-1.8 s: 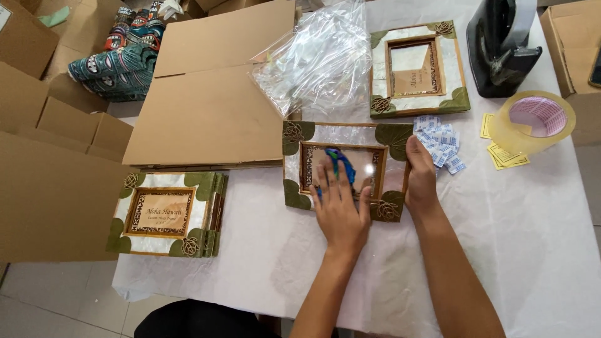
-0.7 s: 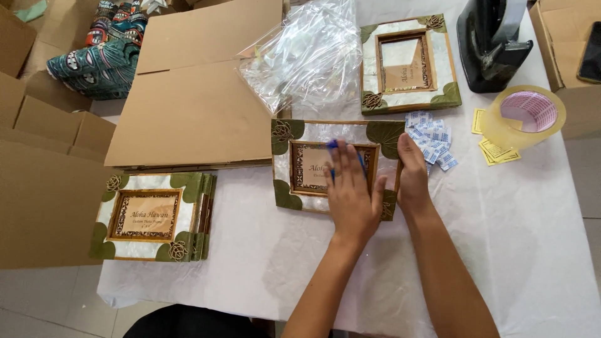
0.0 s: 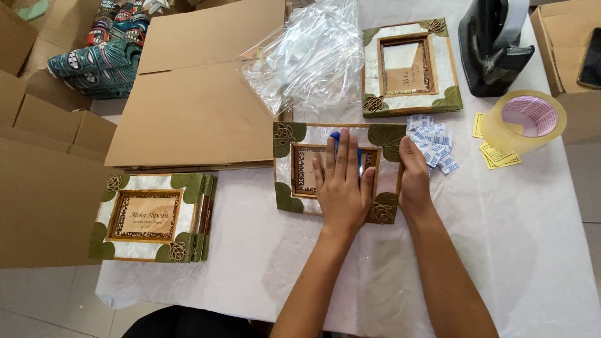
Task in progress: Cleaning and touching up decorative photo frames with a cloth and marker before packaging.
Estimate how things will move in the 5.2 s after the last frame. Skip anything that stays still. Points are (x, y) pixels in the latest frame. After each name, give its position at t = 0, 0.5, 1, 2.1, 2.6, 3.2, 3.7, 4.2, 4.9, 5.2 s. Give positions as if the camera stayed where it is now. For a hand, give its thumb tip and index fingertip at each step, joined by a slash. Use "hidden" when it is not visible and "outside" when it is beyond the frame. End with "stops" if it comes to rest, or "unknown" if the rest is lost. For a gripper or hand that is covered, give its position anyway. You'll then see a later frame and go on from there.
blue and white cloth: (345, 152) (367, 142) (319, 140) (347, 142) (347, 146) (355, 150) (366, 161) (294, 164) (307, 193) (312, 201)
left hand: (376, 168)/(355, 136) (395, 160)/(390, 126) (340, 145)/(324, 116) (357, 158)/(365, 123) (357, 157)/(363, 123) (378, 160)/(358, 125) (381, 167)/(398, 152) (301, 175)/(297, 160) (304, 202)/(305, 180) (310, 203)/(312, 189)
right hand: (406, 133)/(384, 138) (407, 140)/(388, 142) (407, 138)/(388, 133) (405, 140)/(385, 133) (402, 138)/(382, 135) (404, 139)/(381, 138) (407, 147)/(391, 152) (407, 140)/(386, 136) (418, 138)/(399, 134) (416, 135)/(393, 134)

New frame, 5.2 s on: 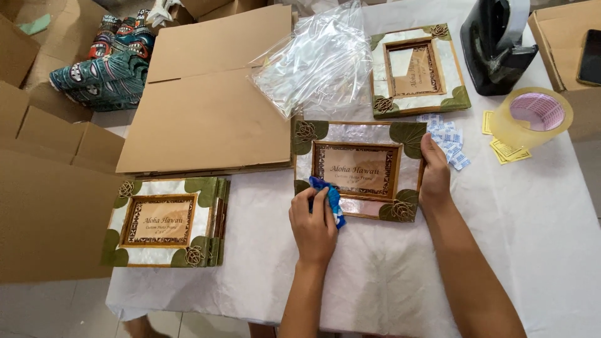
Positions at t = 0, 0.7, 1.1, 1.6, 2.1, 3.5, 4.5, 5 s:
blue and white cloth: (329, 200) (336, 201) (344, 199) (364, 195) (381, 195) (329, 192) (351, 190) (369, 194)
left hand: (327, 202)/(328, 188) (331, 211)/(333, 186) (339, 203)/(346, 187) (366, 204)/(369, 193) (380, 206)/(392, 199) (335, 211)/(336, 187) (355, 217)/(361, 188) (380, 218)/(380, 189)

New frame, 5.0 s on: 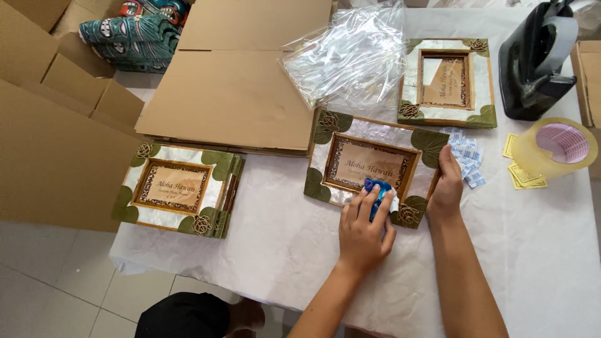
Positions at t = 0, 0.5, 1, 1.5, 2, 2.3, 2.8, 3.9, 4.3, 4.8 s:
blue and white cloth: (379, 196) (378, 195) (353, 190) (364, 188) (372, 189) (354, 186) (339, 183) (377, 187) (359, 184) (341, 182)
left hand: (387, 221)/(392, 193) (390, 218)/(391, 190) (370, 206)/(357, 181) (385, 210)/(370, 181) (393, 213)/(382, 183) (373, 203)/(359, 178) (361, 196)/(338, 173) (400, 207)/(387, 177) (377, 198)/(361, 172) (360, 191)/(337, 169)

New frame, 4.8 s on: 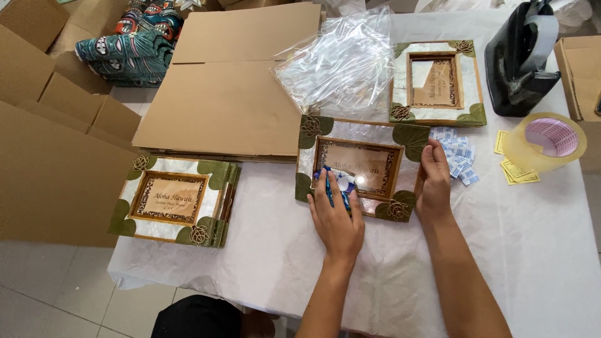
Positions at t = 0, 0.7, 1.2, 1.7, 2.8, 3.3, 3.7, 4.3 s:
blue and white cloth: (336, 185) (361, 181) (373, 184) (344, 180) (362, 181) (367, 180) (341, 177) (343, 171)
left hand: (355, 192)/(332, 172) (386, 204)/(366, 173) (396, 210)/(388, 177) (364, 195)/(349, 168) (389, 202)/(373, 170) (390, 198)/(379, 168) (361, 186)/(344, 161) (368, 183)/(345, 156)

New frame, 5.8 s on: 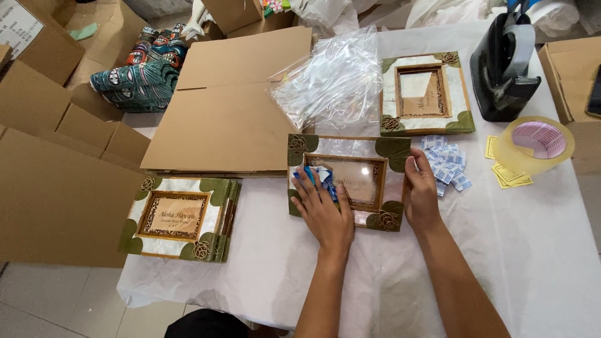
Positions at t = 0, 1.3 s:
blue and white cloth: (316, 182) (365, 174)
left hand: (340, 186)/(314, 169) (384, 194)/(375, 167)

